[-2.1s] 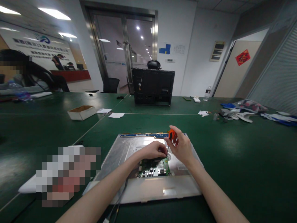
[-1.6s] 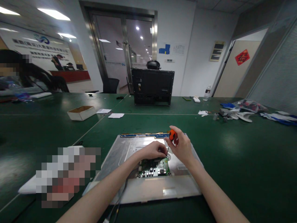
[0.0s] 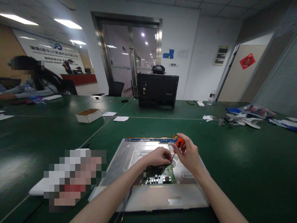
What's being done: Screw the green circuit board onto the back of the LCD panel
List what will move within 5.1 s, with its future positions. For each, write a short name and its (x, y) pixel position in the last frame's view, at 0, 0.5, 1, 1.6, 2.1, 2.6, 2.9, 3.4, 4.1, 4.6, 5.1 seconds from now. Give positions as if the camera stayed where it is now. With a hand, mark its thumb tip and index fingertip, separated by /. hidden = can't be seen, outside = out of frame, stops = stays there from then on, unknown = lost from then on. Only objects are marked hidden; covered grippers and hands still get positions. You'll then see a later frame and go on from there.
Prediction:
right hand: (174, 145)/(176, 136) (176, 147)/(175, 136) (177, 145)/(177, 132) (175, 145)/(174, 132) (173, 144)/(177, 137) (174, 145)/(176, 135) (175, 145)/(174, 134) (168, 143)/(176, 141) (172, 147)/(172, 143) stops

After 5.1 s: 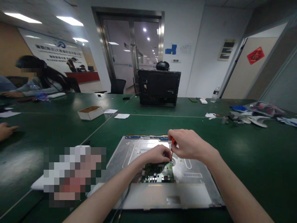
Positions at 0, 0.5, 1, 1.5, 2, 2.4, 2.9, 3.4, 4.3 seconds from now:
right hand: (172, 145)/(171, 142) (165, 142)/(174, 140) (167, 143)/(173, 141) (167, 142)/(175, 142) (167, 142)/(174, 142) (168, 145)/(171, 141) (166, 143)/(173, 141) stops

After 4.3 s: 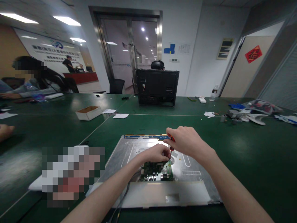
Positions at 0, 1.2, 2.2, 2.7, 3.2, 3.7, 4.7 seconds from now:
right hand: (166, 140)/(171, 138) (165, 142)/(172, 139) (170, 143)/(171, 140) (169, 143)/(172, 140) (167, 141)/(173, 139) (169, 140)/(173, 139) (170, 145)/(171, 140)

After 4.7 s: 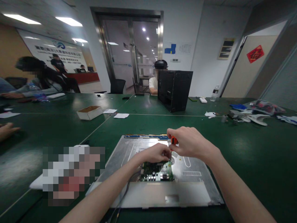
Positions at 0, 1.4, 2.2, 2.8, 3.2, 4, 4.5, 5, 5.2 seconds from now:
right hand: (170, 145)/(171, 141) (170, 140)/(172, 139) (172, 140)/(171, 138) (169, 142)/(172, 139) (169, 139)/(172, 138) (172, 142)/(170, 138) (170, 140)/(171, 137) stops

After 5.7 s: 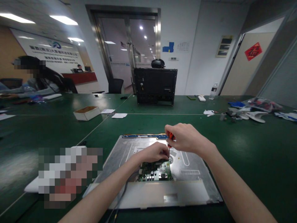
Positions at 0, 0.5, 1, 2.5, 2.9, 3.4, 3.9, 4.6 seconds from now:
orange-handled screwdriver: (170, 140) (170, 140) (170, 140) (174, 135) (176, 133) (179, 129) (179, 130) (178, 131)
left hand: (167, 160)/(169, 160) (167, 160)/(169, 161) (167, 160)/(169, 161) (158, 146)/(158, 146) (144, 152)/(145, 152) (159, 157)/(159, 160) (170, 170)/(172, 173) (169, 177)/(170, 178)
right hand: (170, 140)/(169, 137) (169, 139)/(169, 137) (167, 138)/(170, 136) (173, 134)/(174, 131) (174, 133)/(176, 129) (176, 130)/(178, 126) (176, 131)/(178, 127) (174, 133)/(176, 129)

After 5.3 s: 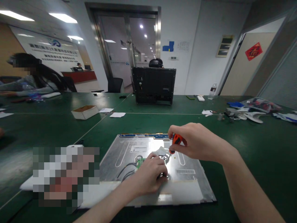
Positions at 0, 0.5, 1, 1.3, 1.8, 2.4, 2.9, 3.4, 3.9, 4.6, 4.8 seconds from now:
orange-handled screwdriver: (175, 144) (171, 158) (168, 163) (167, 162) (167, 164) (167, 162) (167, 161) (167, 161) (169, 163) (168, 161) (168, 160)
right hand: (173, 148)/(172, 141) (171, 162)/(172, 160) (167, 167)/(168, 165) (166, 167)/(167, 165) (167, 166)/(167, 165) (168, 164)/(167, 164) (167, 164)/(166, 162) (168, 163)/(164, 160) (171, 164)/(167, 161) (168, 161)/(167, 160) (165, 162)/(169, 159)

